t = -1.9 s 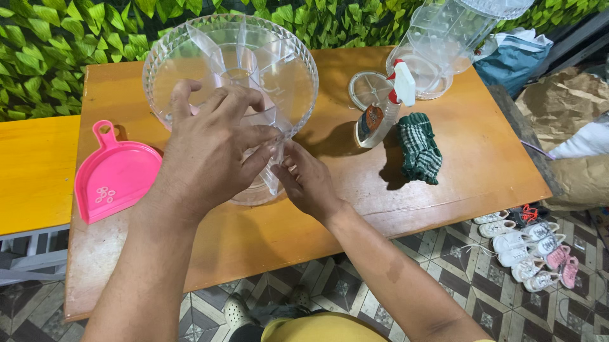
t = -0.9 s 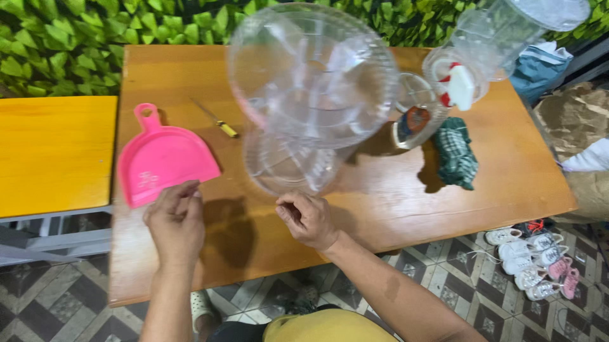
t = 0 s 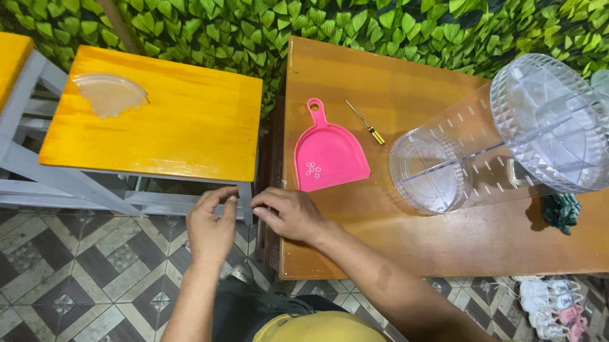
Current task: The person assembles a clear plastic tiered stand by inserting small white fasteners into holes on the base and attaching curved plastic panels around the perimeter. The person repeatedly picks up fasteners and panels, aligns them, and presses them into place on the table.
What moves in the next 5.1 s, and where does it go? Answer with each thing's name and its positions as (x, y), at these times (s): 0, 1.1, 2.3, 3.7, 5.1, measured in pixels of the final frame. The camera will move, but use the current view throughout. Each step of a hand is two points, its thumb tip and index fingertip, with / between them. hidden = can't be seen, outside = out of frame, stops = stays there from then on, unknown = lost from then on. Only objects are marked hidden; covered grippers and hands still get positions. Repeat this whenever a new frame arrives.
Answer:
clear plastic tiered stand: (495, 147) (495, 147) (495, 147) (514, 167) (506, 174)
clear fan-shaped plastic panel: (110, 93) (89, 85) (206, 154) (478, 221) (482, 224)
left hand: (232, 199)/(233, 189) (137, 136)/(140, 120) (236, 153)/(240, 155) (441, 197)/(443, 184) (426, 225)/(429, 208)
right hand: (256, 212)/(255, 204) (180, 159)/(183, 148) (239, 162)/(244, 153) (453, 235)/(453, 232) (450, 227)/(454, 225)

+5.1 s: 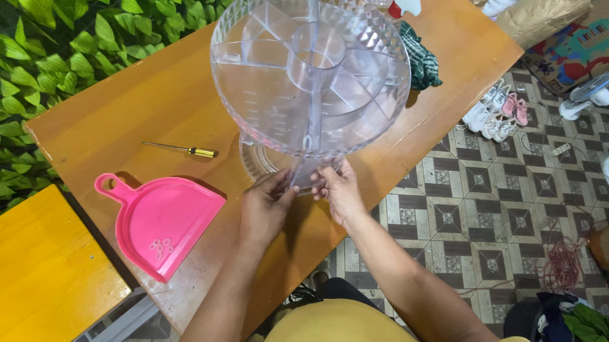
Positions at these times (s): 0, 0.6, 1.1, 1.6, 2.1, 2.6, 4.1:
clear plastic tiered stand: (304, 105) (301, 91) (301, 91) (301, 91) (301, 91) (301, 91) (311, 101)
left hand: (295, 189)/(288, 170) (266, 197)/(257, 178) (109, 249)/(99, 236) outside (34, 280)/(30, 271) (175, 230)/(180, 225) (279, 163)/(281, 163)
right hand: (321, 167)/(325, 161) (284, 193)/(279, 214) (176, 190)/(176, 195) (74, 270)/(72, 267) (71, 272)/(72, 268) (215, 225)/(208, 221) (334, 156)/(339, 146)

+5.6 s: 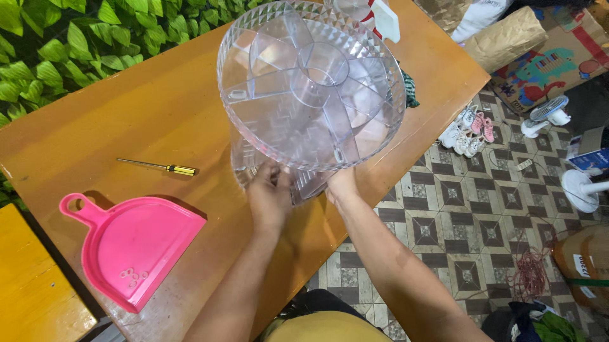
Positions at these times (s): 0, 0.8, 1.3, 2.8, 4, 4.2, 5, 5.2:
clear plastic tiered stand: (303, 114) (302, 101) (293, 98) (294, 115) (296, 115) (298, 114) (303, 116) (291, 114)
left hand: (288, 173)/(284, 159) (159, 223)/(161, 216) (138, 224)/(141, 216) (293, 182)/(294, 180) (291, 189)/(290, 187) (294, 190)/(295, 190) (256, 185)/(256, 172) (259, 189)/(256, 175)
right hand: (320, 161)/(328, 144) (279, 180)/(294, 168) (249, 206)/(258, 201) (327, 167)/(330, 157) (312, 168)/(323, 152) (312, 165)/(324, 152) (329, 155)/(324, 152) (326, 152)/(321, 143)

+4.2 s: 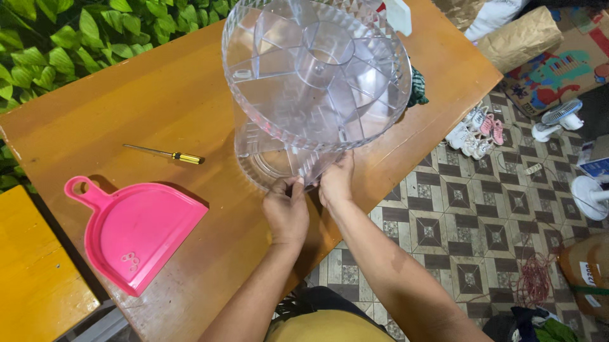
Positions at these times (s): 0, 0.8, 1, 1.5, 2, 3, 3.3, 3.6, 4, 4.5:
clear plastic tiered stand: (306, 103) (311, 105) (299, 103) (315, 87) stops
left hand: (299, 179)/(299, 179) (261, 170)/(262, 158) (264, 175)/(261, 161) (202, 204)/(198, 190) (84, 276)/(80, 265) outside outside outside outside outside
right hand: (318, 155)/(330, 143) (336, 147)/(331, 144) (332, 144)/(328, 134) (305, 186)/(305, 184) (157, 230)/(156, 227) outside outside outside (26, 285)/(22, 275) (60, 290)/(49, 282)

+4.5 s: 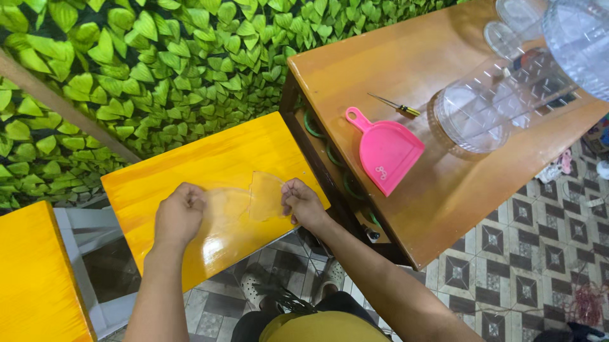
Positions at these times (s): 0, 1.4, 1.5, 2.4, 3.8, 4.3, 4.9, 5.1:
clear plastic tiered stand: (528, 85) (528, 85) (528, 85) (547, 94) (576, 84) stops
clear fan-shaped plastic panel: (267, 197) (592, 174) (591, 173) (600, 145) hidden hidden hidden hidden
clear fan-shaped plastic panel: (226, 217) (477, 206) stops
clear fan-shaped plastic panel: (223, 219) (475, 207) stops
small white fastener: hidden hidden hidden hidden hidden hidden (419, 155) (458, 152)
left hand: (201, 205)/(199, 198) (483, 168)/(480, 156) (502, 157)/(502, 136) (526, 159)/(528, 142) (497, 155)/(496, 147) (374, 154)/(373, 149) (423, 158)/(421, 155) (461, 154)/(460, 151)
right hand: (287, 201)/(283, 192) (525, 191)/(533, 178) (523, 188)/(530, 174) (528, 158)/(530, 154) (541, 163)/(527, 172) (391, 169)/(386, 161) (420, 155)/(415, 154) (460, 153)/(454, 152)

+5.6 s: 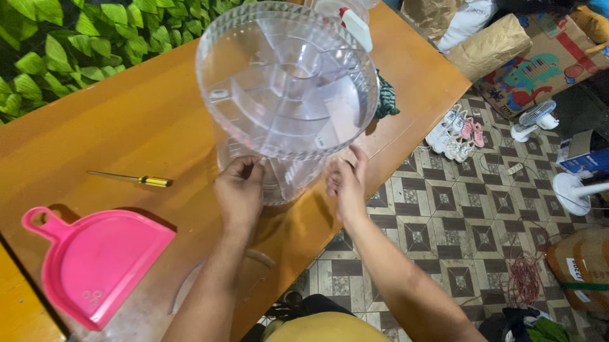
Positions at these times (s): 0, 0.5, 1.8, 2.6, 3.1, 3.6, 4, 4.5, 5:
clear plastic tiered stand: (281, 112) (279, 106) (279, 103) (274, 107) (269, 108) (269, 108) (282, 107) (294, 115) (309, 118)
clear fan-shaped plastic panel: (228, 283) (228, 283) (228, 283) (228, 283) (228, 283) (240, 251) (266, 229) (291, 210) (307, 190)
left hand: (259, 163)/(258, 161) (273, 159)/(270, 155) (279, 161)/(273, 154) (268, 158)/(271, 157) (193, 202)/(196, 202) (200, 211)/(200, 204) (231, 154)/(208, 118) (261, 173)/(254, 170) (288, 194)/(286, 174)
right hand: (342, 164)/(350, 150) (311, 142)/(314, 123) (309, 133)/(312, 116) (313, 145)/(320, 117) (246, 242)/(246, 225) (247, 227)/(247, 219) (277, 221)/(269, 200) (306, 214)/(310, 200) (320, 191)/(330, 185)

